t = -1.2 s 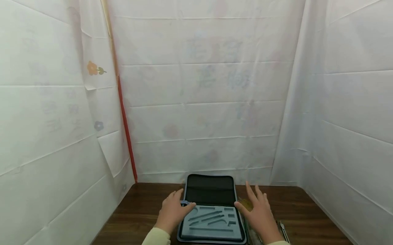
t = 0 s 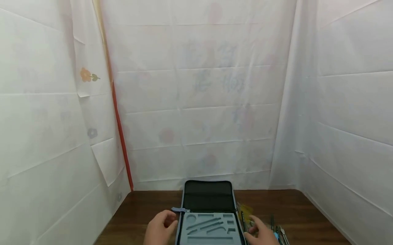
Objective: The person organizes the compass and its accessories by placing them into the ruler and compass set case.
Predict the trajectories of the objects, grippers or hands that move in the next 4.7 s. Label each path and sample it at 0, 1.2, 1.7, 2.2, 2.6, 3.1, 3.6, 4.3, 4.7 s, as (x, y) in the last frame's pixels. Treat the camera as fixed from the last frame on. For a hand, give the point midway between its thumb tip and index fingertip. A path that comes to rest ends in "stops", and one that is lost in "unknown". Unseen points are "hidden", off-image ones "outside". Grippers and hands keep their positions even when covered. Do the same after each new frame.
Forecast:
green pencil: (244, 221) (244, 221) (243, 219) (241, 217) (238, 210) (230, 206) (225, 204) (216, 215) (213, 222)
left hand: (171, 220) (181, 238) stops
right hand: (241, 227) (240, 238) (241, 237) (242, 234) (240, 224) (231, 216) (227, 213) (215, 222) (212, 227)

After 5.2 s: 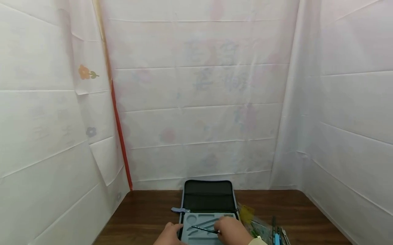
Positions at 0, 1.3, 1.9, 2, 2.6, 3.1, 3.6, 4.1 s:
green pencil: (212, 231) (207, 239) (208, 242) (207, 242) (207, 243) (207, 244) (208, 241) hidden
right hand: (211, 237) (208, 244) outside outside outside outside outside unknown

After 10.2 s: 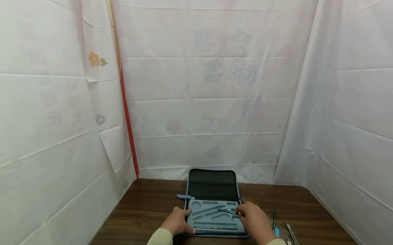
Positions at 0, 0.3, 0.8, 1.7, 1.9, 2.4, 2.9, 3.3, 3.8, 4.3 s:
green pencil: (235, 214) (230, 215) (220, 220) (214, 224) (214, 224) (212, 224) (212, 224) (211, 224) (210, 225) hidden
right hand: (232, 218) (226, 219) (216, 224) (209, 227) stops

